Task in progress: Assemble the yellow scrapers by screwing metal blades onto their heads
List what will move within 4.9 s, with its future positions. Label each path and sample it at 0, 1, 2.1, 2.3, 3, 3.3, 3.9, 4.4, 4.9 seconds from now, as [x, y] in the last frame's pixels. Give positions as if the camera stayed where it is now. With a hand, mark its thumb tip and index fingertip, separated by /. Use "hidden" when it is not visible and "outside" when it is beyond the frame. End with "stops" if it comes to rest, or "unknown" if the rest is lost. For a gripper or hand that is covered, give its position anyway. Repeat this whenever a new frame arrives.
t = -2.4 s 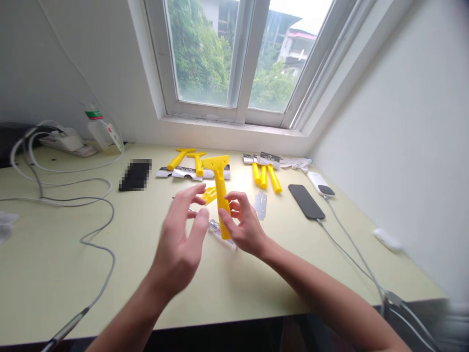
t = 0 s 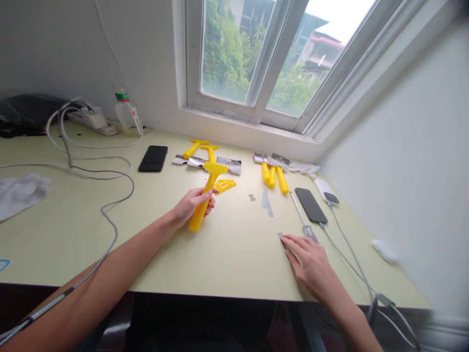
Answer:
yellow scraper handle: [206, 195] [207, 198] [207, 197] [208, 199] [213, 200] [216, 196] [217, 208] [208, 225] [198, 225]
metal blade: [283, 240] [263, 273] [256, 277] [256, 278] [256, 173] [247, 178] [240, 183] [229, 193] [216, 188]
left hand: [215, 193]/[217, 195] [217, 196]/[219, 197] [217, 197]/[219, 198] [217, 198]/[219, 198] [220, 197]/[223, 200] [225, 204]/[222, 198] [230, 211]/[226, 204] [231, 194]/[225, 198] [217, 187]/[213, 194]
right hand: [288, 251]/[280, 241] [261, 277]/[260, 249] [256, 285]/[250, 250] [257, 274]/[253, 243] [251, 166]/[251, 154] [242, 172]/[241, 158] [235, 179]/[232, 162] [225, 189]/[218, 174] [230, 181]/[225, 179]

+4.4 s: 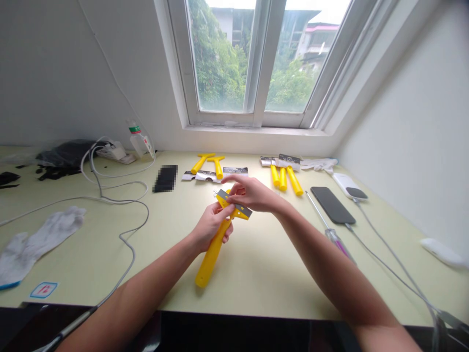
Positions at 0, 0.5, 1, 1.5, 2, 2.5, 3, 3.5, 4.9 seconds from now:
yellow scraper handle: [217, 239] [208, 239] [206, 241] [206, 241] stops
metal blade: [234, 203] [222, 200] [221, 200] [222, 201] [223, 202] [224, 204] [228, 208] hidden [226, 201]
yellow plastic clamp plate: hidden hidden [241, 196] [240, 180] [235, 188] [233, 197] [227, 202] [223, 209] [225, 206]
left hand: [236, 204]/[232, 208] [222, 198]/[220, 206] [223, 198]/[221, 206] [225, 200]/[222, 209] [225, 200]/[223, 211] [228, 202]/[224, 213] [217, 197]/[224, 212] [223, 200]/[223, 212] [229, 205]/[222, 213]
right hand: [230, 200]/[221, 186] [237, 190]/[232, 189] [241, 200]/[239, 198] [244, 181]/[238, 183] [240, 191]/[238, 189] [236, 196]/[232, 195] [230, 199]/[226, 198] [226, 204]/[224, 206] [269, 194]/[266, 194]

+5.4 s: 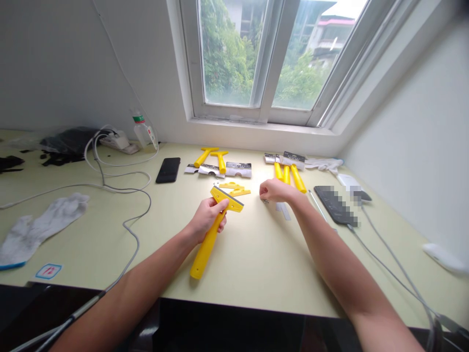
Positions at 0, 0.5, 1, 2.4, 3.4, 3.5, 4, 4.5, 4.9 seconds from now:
yellow scraper handle: [210, 236] [197, 216] [195, 210] [199, 214] [202, 226] [203, 226] [205, 224] [216, 206] [216, 206]
metal blade: [229, 196] [205, 178] [197, 174] [204, 177] hidden hidden [222, 188] [233, 190] [234, 189]
yellow plastic clamp plate: [227, 200] [204, 183] [195, 179] [202, 182] [216, 193] [217, 193] [220, 192] [230, 194] [230, 193]
left hand: [232, 200]/[225, 206] [207, 181]/[203, 186] [202, 178]/[198, 185] [207, 180]/[205, 188] [223, 192]/[219, 199] [224, 192]/[220, 200] [223, 192]/[222, 199] [226, 204]/[223, 183] [221, 205]/[226, 183]
right hand: [265, 198]/[263, 199] [259, 194]/[256, 195] [216, 188]/[221, 189] [223, 190]/[219, 189] [214, 186]/[212, 180] [215, 187]/[212, 179] [218, 190]/[210, 178] [228, 187]/[224, 175] [233, 180]/[230, 177]

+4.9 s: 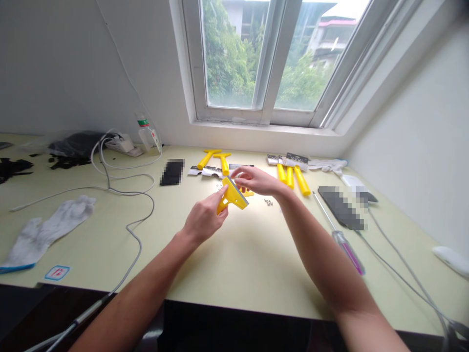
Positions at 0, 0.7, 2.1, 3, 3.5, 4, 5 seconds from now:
yellow scraper handle: [221, 208] [212, 216] [206, 220] [211, 219] [210, 221] [213, 224] [216, 231]
screwdriver with clear and purple handle: [335, 231] [335, 231] [335, 231] [335, 231] [341, 231] [329, 187] [284, 192]
metal blade: [238, 191] hidden [215, 177] [214, 180] [210, 182] [216, 187] [222, 192]
yellow plastic clamp plate: [234, 195] [223, 183] hidden hidden hidden hidden hidden
small metal screw: hidden hidden [224, 185] [225, 187] [220, 188] [224, 192] [232, 197]
left hand: [225, 206]/[230, 185] [228, 196]/[224, 191] [223, 198]/[218, 203] [223, 196]/[223, 194] [221, 196]/[221, 196] [224, 200]/[222, 199] [229, 205]/[228, 204]
right hand: [237, 182]/[233, 179] [266, 198]/[266, 197] [226, 185]/[228, 173] [244, 193]/[243, 179] [350, 247]/[357, 243] [411, 177]/[382, 175] [319, 182]/[310, 184]

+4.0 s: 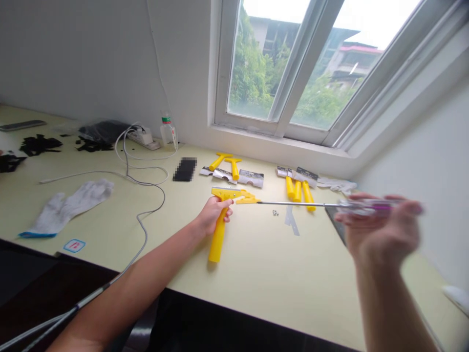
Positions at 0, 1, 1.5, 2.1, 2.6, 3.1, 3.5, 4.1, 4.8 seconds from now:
screwdriver with clear and purple handle: [340, 205] [294, 204] [292, 205] [278, 198] [284, 202] [283, 202] stops
right hand: [422, 206]/[393, 201] [330, 199]/[320, 200] [325, 199]/[318, 200] [304, 201]/[311, 188] [308, 206]/[312, 193] [306, 204]/[313, 190] [303, 206]/[308, 195] [304, 203]/[308, 196] [302, 203]/[302, 195]

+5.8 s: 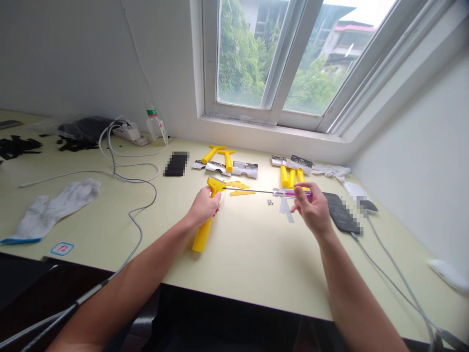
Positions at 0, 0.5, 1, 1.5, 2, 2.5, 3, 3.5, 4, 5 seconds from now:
yellow scraper handle: [207, 215] [205, 212] [203, 201] [206, 204] [206, 205] [212, 202] [214, 193] [208, 196] [208, 195] [216, 196]
screwdriver with clear and purple handle: [273, 192] [270, 189] [239, 202] [227, 214] stops
metal blade: [217, 178] [215, 175] [195, 165] [199, 169] [199, 170] [213, 170] [229, 170] [228, 172] [230, 173] [234, 184]
yellow plastic clamp plate: hidden hidden hidden hidden hidden hidden [225, 175] [225, 175] [227, 177] [230, 186]
left hand: [225, 194]/[221, 193] [221, 191]/[218, 192] [210, 176]/[205, 178] [213, 179]/[208, 181] [213, 179]/[209, 181] [220, 182]/[220, 173] [222, 189]/[231, 179] [221, 190]/[230, 181] [221, 191]/[232, 184] [220, 196]/[231, 192]
right hand: [292, 190]/[295, 183] [285, 193]/[290, 186] [251, 211]/[255, 207] [227, 186]/[228, 190] [223, 187]/[222, 190] [243, 174]/[244, 174] [237, 182]/[233, 185] [235, 184]/[233, 183] [229, 186]/[232, 178] [270, 201]/[269, 199]

